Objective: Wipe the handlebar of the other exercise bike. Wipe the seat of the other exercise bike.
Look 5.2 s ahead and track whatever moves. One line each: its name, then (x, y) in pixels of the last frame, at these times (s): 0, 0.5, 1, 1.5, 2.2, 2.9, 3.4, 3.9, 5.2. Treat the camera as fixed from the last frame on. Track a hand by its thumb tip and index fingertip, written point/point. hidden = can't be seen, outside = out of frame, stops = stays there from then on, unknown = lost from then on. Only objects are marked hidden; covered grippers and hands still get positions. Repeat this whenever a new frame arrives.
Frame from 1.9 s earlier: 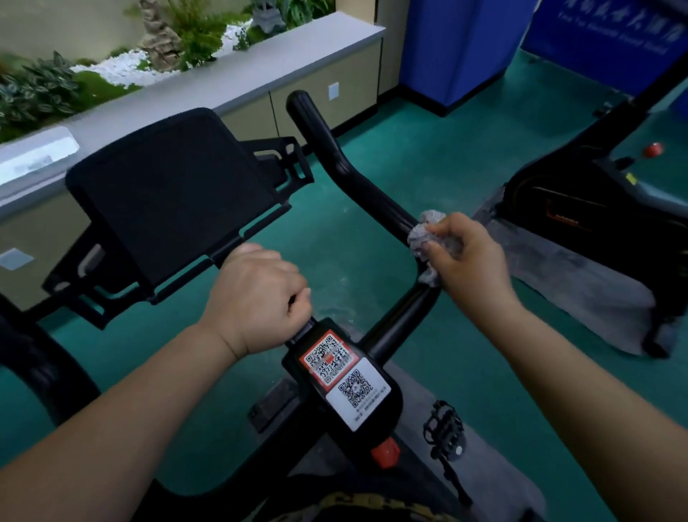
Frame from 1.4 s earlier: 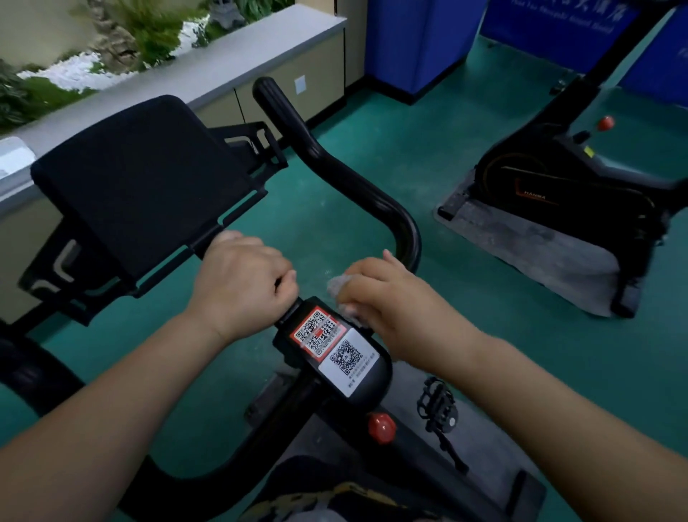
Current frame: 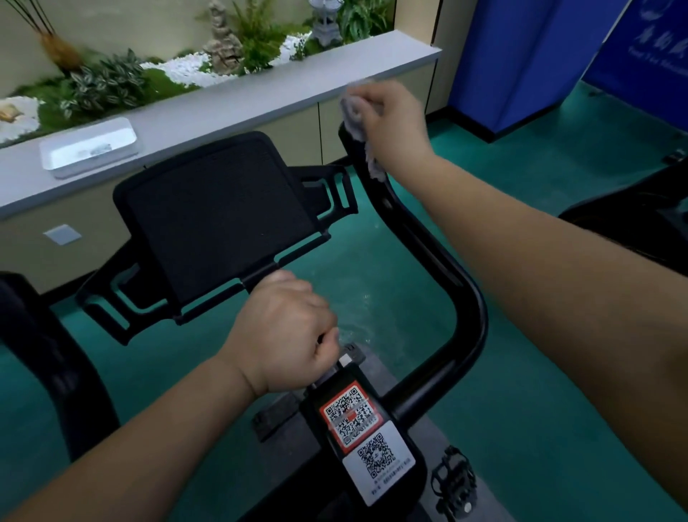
small grey cleaning cloth: (358, 124) (440, 253) (420, 347) (318, 381) (278, 375) (268, 511) outside outside outside
left hand: (331, 323)/(309, 340) (330, 320)/(307, 338) (334, 325)/(307, 339) (187, 427)/(190, 417) (173, 420)/(120, 454) (163, 427)/(98, 469) (228, 472)/(242, 453) outside outside
right hand: (361, 104)/(351, 102) (446, 236)/(436, 222) (428, 371)/(411, 344) (317, 384)/(326, 347) (299, 377)/(281, 371) outside outside outside outside

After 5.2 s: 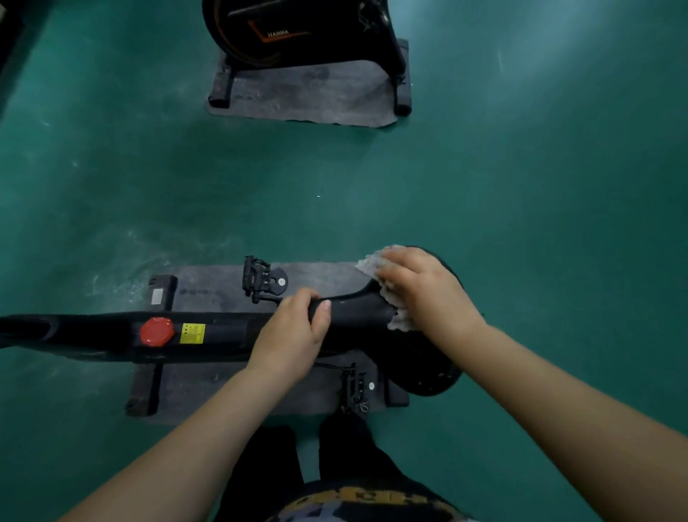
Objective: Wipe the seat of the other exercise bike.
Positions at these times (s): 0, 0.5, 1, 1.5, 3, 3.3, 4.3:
small grey cleaning cloth: (386, 283) (401, 269) (388, 268) (387, 287) (443, 305) (443, 366) (394, 335)
right hand: (393, 317)/(384, 278) (395, 254)/(381, 246) (393, 296)/(381, 268) (372, 314)/(367, 290) (458, 280)/(457, 268) (474, 361)/(466, 347) (393, 368)/(382, 348)

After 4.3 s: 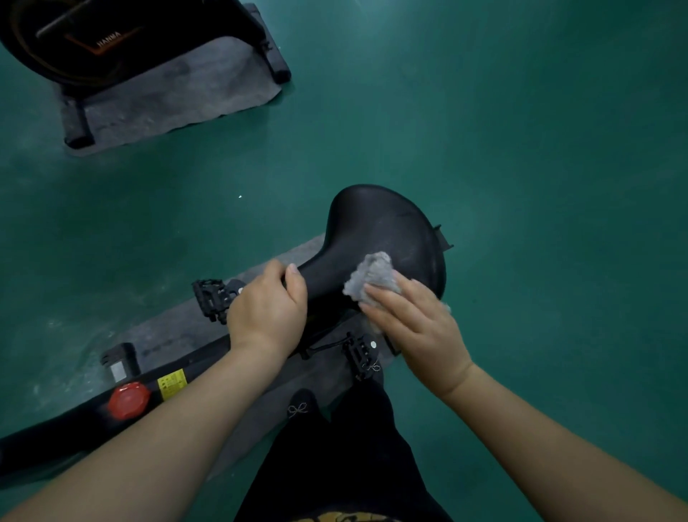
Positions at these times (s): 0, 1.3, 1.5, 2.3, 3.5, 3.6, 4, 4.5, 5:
small grey cleaning cloth: (372, 278) (401, 203) (426, 238) (562, 315) outside outside outside outside outside
left hand: (286, 265)/(286, 288) (283, 267)/(285, 288) (283, 267)/(284, 291) (400, 273)/(382, 233) outside outside outside outside outside
right hand: (385, 309)/(366, 294) (393, 185)/(390, 184) (433, 224)/(433, 216) (558, 285)/(550, 285) outside outside outside outside outside

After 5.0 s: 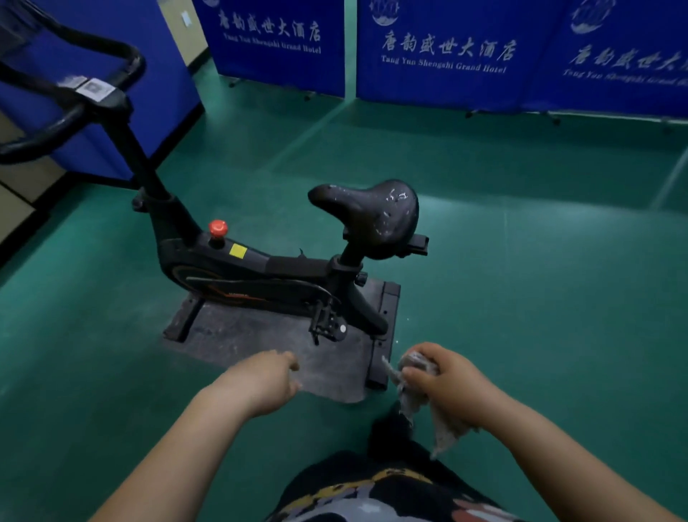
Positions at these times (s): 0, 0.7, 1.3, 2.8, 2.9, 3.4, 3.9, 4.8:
small grey cleaning cloth: (419, 392) (406, 187) (351, 183) (369, 181) (370, 178) (374, 190) (403, 182) (398, 176)
left hand: (301, 382)/(296, 363) (323, 220)/(314, 202) (297, 223)/(313, 199) (349, 206)/(332, 196) (350, 206)/(332, 196) (344, 213)/(334, 197) stops
right hand: (403, 369)/(403, 362) (398, 175)/(399, 166) (338, 192)/(341, 185) (358, 188)/(358, 193) (362, 185)/(363, 193) (359, 200)/(359, 195) (406, 177)/(402, 178) (393, 174)/(396, 172)

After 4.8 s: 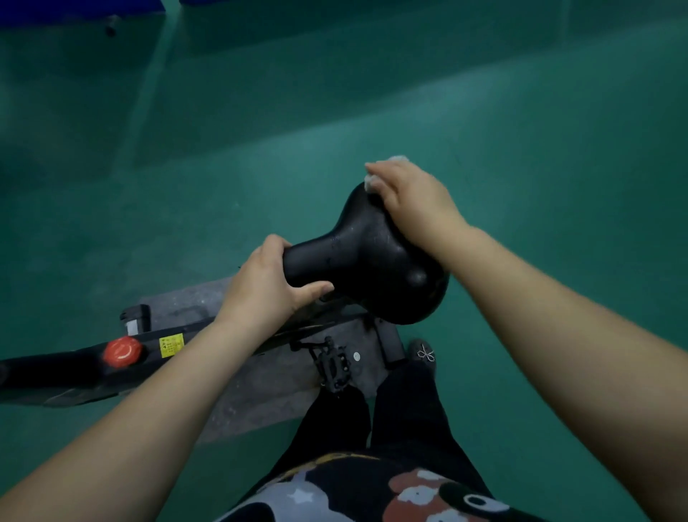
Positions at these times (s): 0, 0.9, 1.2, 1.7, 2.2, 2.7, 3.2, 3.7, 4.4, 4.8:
small grey cleaning cloth: (382, 174) (373, 243) (391, 227) (410, 221) (424, 252) (298, 247) (312, 246) (317, 232) (297, 234) (386, 263)
left hand: (331, 283)/(290, 254) (346, 252)/(336, 227) (372, 250)/(347, 237) (412, 206)/(392, 206) (428, 260)/(392, 233) (286, 245)/(248, 228) (304, 212)/(298, 224) (313, 211)/(305, 230) (275, 216)/(279, 230) (411, 244)/(383, 246)
right hand: (375, 179)/(370, 166) (377, 207)/(364, 192) (412, 184)/(410, 185) (432, 238)/(423, 235) (417, 254)/(388, 252) (393, 184)/(387, 171) (383, 180)/(377, 184) (380, 183)/(376, 184) (352, 195)/(351, 200) (358, 200)/(354, 203)

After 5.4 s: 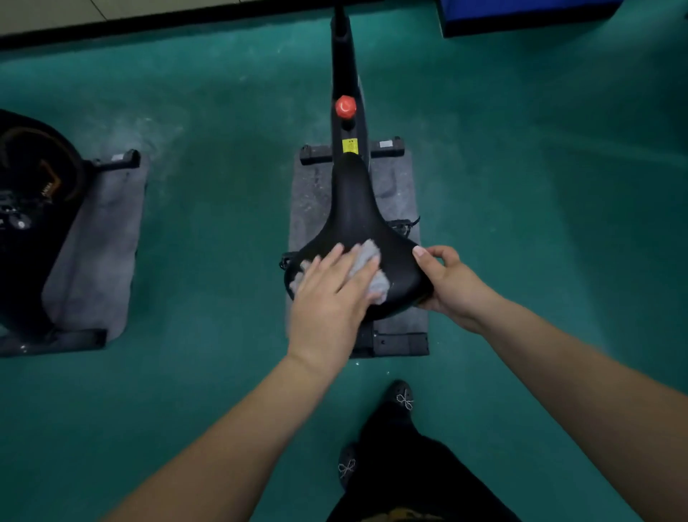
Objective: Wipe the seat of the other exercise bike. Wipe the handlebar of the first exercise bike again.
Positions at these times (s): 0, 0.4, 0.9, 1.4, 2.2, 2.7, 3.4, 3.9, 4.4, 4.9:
small grey cleaning cloth: (355, 273) (322, 237) (324, 247) (367, 260) (327, 200) (414, 246) (443, 174) (516, 15) outside outside
left hand: (368, 286)/(370, 258) (320, 237)/(309, 232) (327, 242)/(315, 245) (391, 266)/(364, 252) (325, 163)/(324, 198) (432, 267)/(419, 247) (461, 184)/(431, 135) (535, 12)/outside outside outside
right hand: (414, 247)/(416, 254) (410, 248)/(402, 257) (406, 254)/(407, 262) (410, 253)/(409, 257) (412, 252)/(409, 258) (436, 235)/(408, 258) (564, 190)/(548, 180) (610, 9)/(591, 11) outside outside

